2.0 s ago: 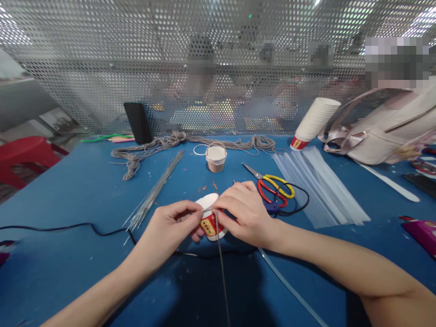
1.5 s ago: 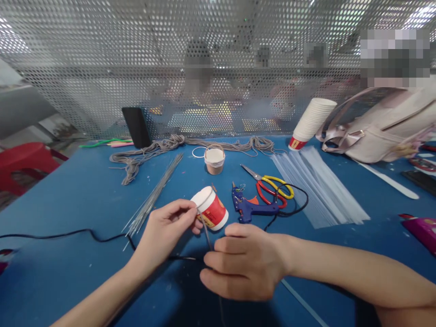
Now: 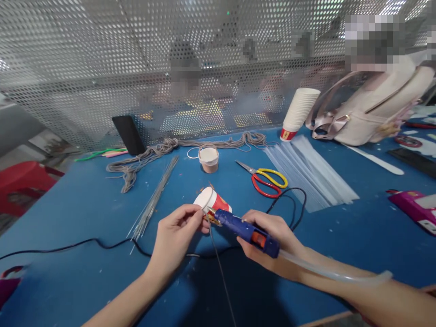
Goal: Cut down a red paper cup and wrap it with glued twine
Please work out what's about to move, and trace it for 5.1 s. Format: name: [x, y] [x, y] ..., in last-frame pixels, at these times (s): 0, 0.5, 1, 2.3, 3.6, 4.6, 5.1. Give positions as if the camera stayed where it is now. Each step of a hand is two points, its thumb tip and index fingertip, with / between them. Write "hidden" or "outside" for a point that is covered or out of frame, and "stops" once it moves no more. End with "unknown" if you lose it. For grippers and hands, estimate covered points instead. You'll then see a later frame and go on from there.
cut-down red paper cup: [212, 203] [214, 205] [213, 204] [214, 205] [215, 210] [219, 218] [219, 218]
length of grey twine: [220, 266] [226, 270] [226, 270] [227, 270] [229, 269] [225, 269] [225, 268]
blue hot glue gun: [248, 232] [248, 234] [249, 233] [249, 236] [255, 228] [259, 225] [260, 224]
right hand: [243, 242]/[244, 238] [243, 241]/[245, 241] [243, 240]/[246, 240] [245, 242]/[246, 241] [248, 235]/[254, 238] [251, 230]/[264, 238] [251, 231]/[263, 240]

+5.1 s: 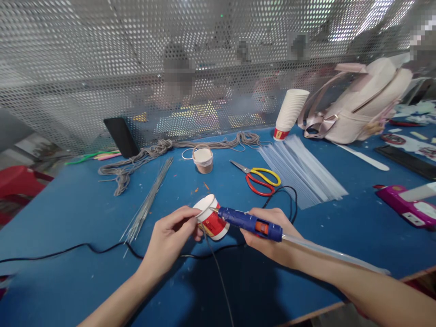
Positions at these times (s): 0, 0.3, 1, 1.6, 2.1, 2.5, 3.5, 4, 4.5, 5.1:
cut-down red paper cup: [213, 218] [212, 218] [213, 219] [208, 213] [211, 215] [210, 213] [218, 228] [217, 229] [218, 230] [216, 233]
length of grey twine: [219, 268] [219, 268] [217, 268] [215, 270] [223, 275] [224, 273] [231, 271] stops
blue hot glue gun: [251, 223] [251, 224] [253, 221] [237, 184] [247, 186] stops
left hand: [199, 217]/[203, 218] [199, 218]/[203, 219] [197, 218]/[202, 219] [192, 213]/[196, 213] [198, 218]/[204, 214] [200, 223]/[206, 218] [211, 228]/[213, 231] [210, 228]/[210, 234] [210, 228]/[210, 235] [207, 226]/[206, 236]
right hand: [244, 230]/[256, 238] [245, 231]/[256, 238] [245, 225]/[257, 233] [248, 187]/[242, 183] [223, 216]/[219, 213] [215, 234]/[215, 235] [227, 218]/[222, 219] [228, 215]/[221, 217] stops

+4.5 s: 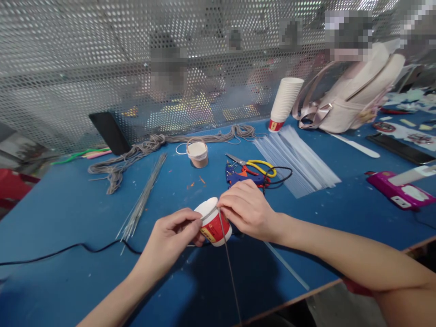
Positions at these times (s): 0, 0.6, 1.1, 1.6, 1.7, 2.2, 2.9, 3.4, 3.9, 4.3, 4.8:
cut-down red paper cup: [214, 223] [212, 226] [212, 226] [213, 230] [213, 230] [211, 217] [208, 210] [208, 208] [206, 209] [201, 200] [210, 214]
length of grey twine: [229, 261] [228, 262] [228, 263] [229, 265] [229, 265] [229, 263] [227, 263] [226, 263] [228, 263] [218, 255] [250, 259]
left hand: [206, 221]/[206, 228] [203, 219]/[203, 229] [202, 221]/[205, 230] [201, 220]/[206, 231] [201, 220]/[206, 229] [205, 220]/[212, 219] [207, 220]/[211, 221] [208, 219]/[213, 218] [205, 213]/[207, 220] [197, 210]/[200, 217] [203, 210]/[202, 216]
right hand: [222, 206]/[218, 209] [221, 207]/[217, 212] [220, 208]/[218, 213] [222, 211]/[221, 216] [222, 211]/[222, 217] [223, 210]/[221, 219] [220, 213]/[219, 222] [216, 215]/[215, 222] [217, 211]/[211, 216] [206, 234]/[209, 230] [214, 209]/[211, 214]

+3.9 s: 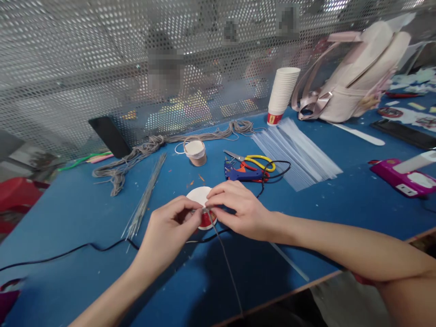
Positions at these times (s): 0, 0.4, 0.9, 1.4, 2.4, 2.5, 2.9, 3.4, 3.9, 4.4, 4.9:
cut-down red paper cup: [203, 206] [198, 198] [208, 211] [216, 218] [216, 216] [216, 216] [217, 217] [218, 219] [215, 212] [214, 203] [214, 204]
length of grey twine: [225, 257] [216, 250] [248, 253] [251, 261] [251, 260] [251, 260] [251, 260] [251, 260] [252, 259] [251, 260] [215, 229]
left hand: [202, 210]/[205, 217] [195, 208]/[198, 214] [200, 207]/[200, 213] [208, 211]/[206, 220] [210, 213]/[208, 218] [212, 214]/[209, 218] [213, 215]/[213, 216] [212, 215]/[212, 218] [211, 213]/[211, 214] [209, 216]/[208, 208] [206, 208]/[204, 208]
right hand: [213, 207]/[208, 213] [204, 231]/[208, 226] [212, 206]/[208, 211] [217, 209]/[215, 215] [218, 208]/[218, 213] [217, 210]/[218, 213] [217, 211]/[218, 213] [219, 210]/[219, 212] [219, 213]/[217, 212] [220, 213]/[219, 220] [210, 273]/[213, 267]

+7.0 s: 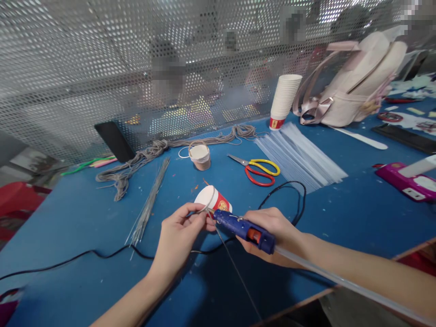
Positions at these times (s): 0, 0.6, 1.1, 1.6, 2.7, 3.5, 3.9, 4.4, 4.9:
cut-down red paper cup: [213, 202] [213, 202] [213, 202] [212, 203] [214, 206] [214, 208] [214, 208] [214, 208] [209, 214]
blue hot glue gun: [245, 230] [244, 230] [245, 230] [247, 228] [251, 224] [253, 222] [252, 225] [249, 179] [229, 179]
left hand: [208, 211]/[207, 210] [209, 211]/[207, 210] [210, 211]/[208, 210] [208, 211]/[206, 211] [207, 214]/[210, 210] [206, 217]/[211, 211] [207, 217]/[212, 212] [203, 215]/[207, 210] [200, 219]/[200, 217]
right hand: [243, 239]/[245, 239] [243, 241]/[245, 238] [243, 240]/[247, 240] [245, 238]/[250, 239] [247, 234]/[253, 236] [248, 231]/[258, 235] [248, 232]/[257, 237] [254, 185]/[254, 181] [237, 184]/[235, 175]

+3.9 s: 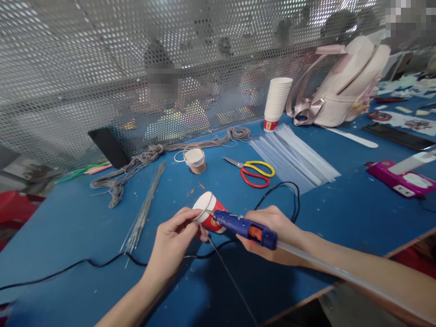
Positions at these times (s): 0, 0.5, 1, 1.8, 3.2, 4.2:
cut-down red paper cup: [209, 213] [209, 212] [204, 218] [204, 212] [210, 223] [213, 228]
blue hot glue gun: [245, 228] [243, 181] [225, 182] [229, 184] stops
left hand: [202, 222]/[207, 216] [198, 220]/[201, 214] [194, 224]/[195, 222] [200, 223]/[201, 221] [206, 224]/[206, 225] [207, 225]/[207, 226]
right hand: [243, 235]/[252, 240] [249, 187]/[249, 184] [233, 186]/[230, 177] [204, 233]/[209, 239] [218, 214]/[214, 222] [217, 214]/[216, 221]

